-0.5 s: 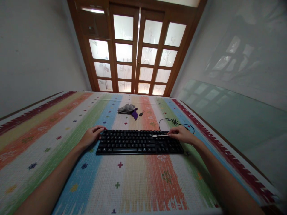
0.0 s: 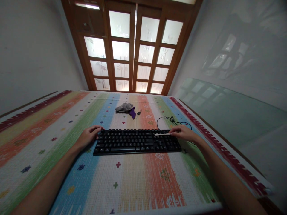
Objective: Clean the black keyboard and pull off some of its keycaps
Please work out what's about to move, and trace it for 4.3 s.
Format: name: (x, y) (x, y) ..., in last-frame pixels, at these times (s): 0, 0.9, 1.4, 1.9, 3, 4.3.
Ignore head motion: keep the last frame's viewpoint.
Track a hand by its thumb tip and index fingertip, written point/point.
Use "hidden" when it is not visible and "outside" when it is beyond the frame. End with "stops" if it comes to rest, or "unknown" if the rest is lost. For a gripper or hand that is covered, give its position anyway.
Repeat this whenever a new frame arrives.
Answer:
white toothbrush: (164, 134) (173, 134) (178, 134) (181, 134) (127, 138) (103, 138)
right hand: (170, 134)/(169, 136) (179, 135)/(178, 137) (183, 135)/(184, 137) (187, 135)/(187, 137) (139, 140)/(133, 138) (114, 139)/(110, 140)

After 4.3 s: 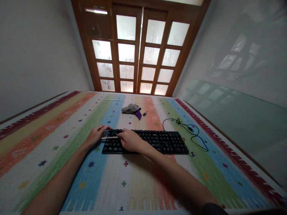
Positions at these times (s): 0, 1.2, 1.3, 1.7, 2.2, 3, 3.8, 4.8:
white toothbrush: (111, 137) (120, 138) (121, 138) (127, 138) (133, 139) (143, 139) (149, 139) (160, 140)
right hand: (121, 138)/(118, 140) (131, 140)/(126, 141) (132, 140)/(128, 140) (137, 139)/(133, 140) (144, 141)/(138, 141) (154, 141)/(148, 141) (157, 139)/(159, 145) (167, 138)/(168, 142)

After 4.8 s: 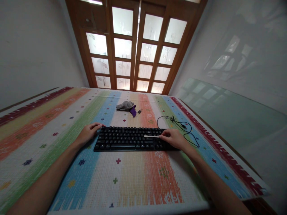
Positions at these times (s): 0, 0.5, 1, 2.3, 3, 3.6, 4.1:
white toothbrush: (153, 137) (159, 136) (165, 137) (179, 136) (182, 136) (166, 137) (162, 137)
right hand: (160, 135)/(161, 139) (166, 135)/(168, 138) (172, 135)/(174, 138) (185, 135)/(191, 139) (187, 134)/(193, 137) (172, 135)/(176, 139) (168, 135)/(172, 138)

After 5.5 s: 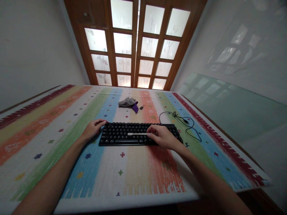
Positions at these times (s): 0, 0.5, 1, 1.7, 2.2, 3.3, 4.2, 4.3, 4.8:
white toothbrush: (138, 134) (110, 135) (107, 135) (118, 135) (128, 135) (144, 135) (157, 135) (159, 134) (160, 134)
right hand: (148, 135)/(148, 135) (119, 135)/(118, 135) (117, 135)/(116, 136) (129, 135)/(127, 137) (137, 136)/(136, 137) (154, 136)/(151, 137) (167, 134)/(165, 136) (168, 134)/(167, 136) (170, 135)/(169, 138)

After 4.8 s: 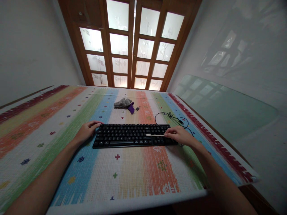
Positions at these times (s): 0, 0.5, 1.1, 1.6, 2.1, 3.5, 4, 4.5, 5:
white toothbrush: (156, 135) (146, 136) (137, 136) (143, 136) (151, 136) (155, 135) (148, 135) (156, 135) (162, 133)
right hand: (165, 135)/(164, 138) (155, 135)/(154, 138) (146, 136)/(144, 137) (152, 135)/(151, 138) (159, 136)/(158, 138) (163, 134)/(164, 138) (156, 134)/(156, 137) (162, 135)/(164, 138) (169, 132)/(170, 136)

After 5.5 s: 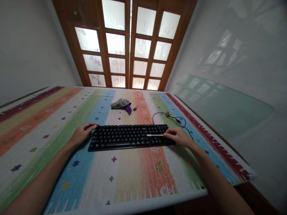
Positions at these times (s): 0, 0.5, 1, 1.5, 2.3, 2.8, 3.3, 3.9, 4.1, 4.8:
white toothbrush: (157, 135) (165, 135) (167, 135) (158, 135) (167, 135) (170, 134) (176, 134) (184, 133) (180, 133) (178, 135)
right hand: (164, 135)/(165, 138) (172, 134)/(175, 138) (174, 134)/(177, 139) (165, 134)/(166, 137) (175, 133)/(177, 137) (176, 133)/(178, 136) (183, 133)/(186, 136) (191, 132)/(194, 136) (186, 132)/(189, 136) (183, 134)/(185, 138)

